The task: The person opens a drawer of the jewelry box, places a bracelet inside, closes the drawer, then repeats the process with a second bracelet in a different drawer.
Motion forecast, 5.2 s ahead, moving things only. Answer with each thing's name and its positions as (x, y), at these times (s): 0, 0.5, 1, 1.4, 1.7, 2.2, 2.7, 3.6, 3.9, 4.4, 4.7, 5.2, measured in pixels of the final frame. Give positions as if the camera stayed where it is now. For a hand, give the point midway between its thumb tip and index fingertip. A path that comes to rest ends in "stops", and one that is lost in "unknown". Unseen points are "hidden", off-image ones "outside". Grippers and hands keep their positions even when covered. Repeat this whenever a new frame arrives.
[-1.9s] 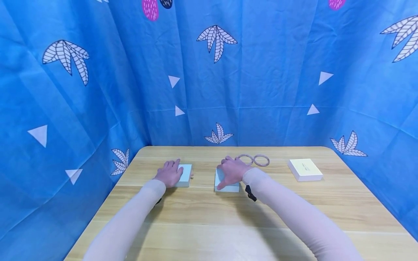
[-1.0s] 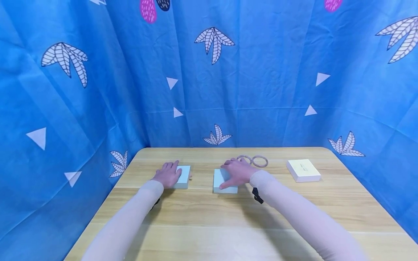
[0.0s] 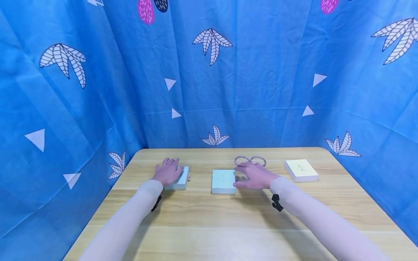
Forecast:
left hand: (178, 163) (197, 162) (212, 166) (219, 170) stops

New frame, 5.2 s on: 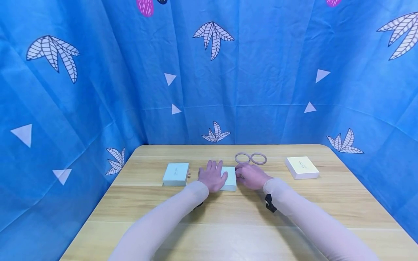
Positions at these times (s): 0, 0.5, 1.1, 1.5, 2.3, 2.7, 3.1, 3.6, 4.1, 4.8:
right hand: (235, 180) (236, 180) (238, 180) (239, 181) (241, 181) (244, 181) (247, 182) (249, 182) (252, 183) (251, 179)

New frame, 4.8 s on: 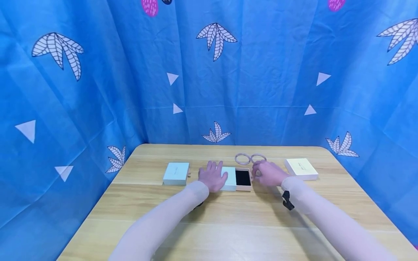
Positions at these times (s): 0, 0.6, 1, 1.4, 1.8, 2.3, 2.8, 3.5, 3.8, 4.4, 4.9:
right hand: (251, 179) (244, 165) (239, 161) (236, 160) (235, 162) (235, 162) (235, 163) (234, 161) (235, 160) (240, 160) (243, 163)

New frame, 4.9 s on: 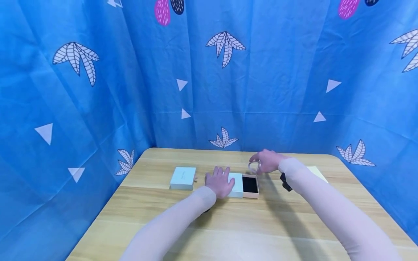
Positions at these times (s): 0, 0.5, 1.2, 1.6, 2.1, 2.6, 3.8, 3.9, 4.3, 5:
pale lilac bangle bracelet: (255, 167) (257, 172) (256, 179) (254, 182) (251, 183) stops
right hand: (251, 169) (252, 175) (252, 183) (251, 183) (248, 185) (245, 186) (242, 187) (242, 187) (245, 184) (252, 184)

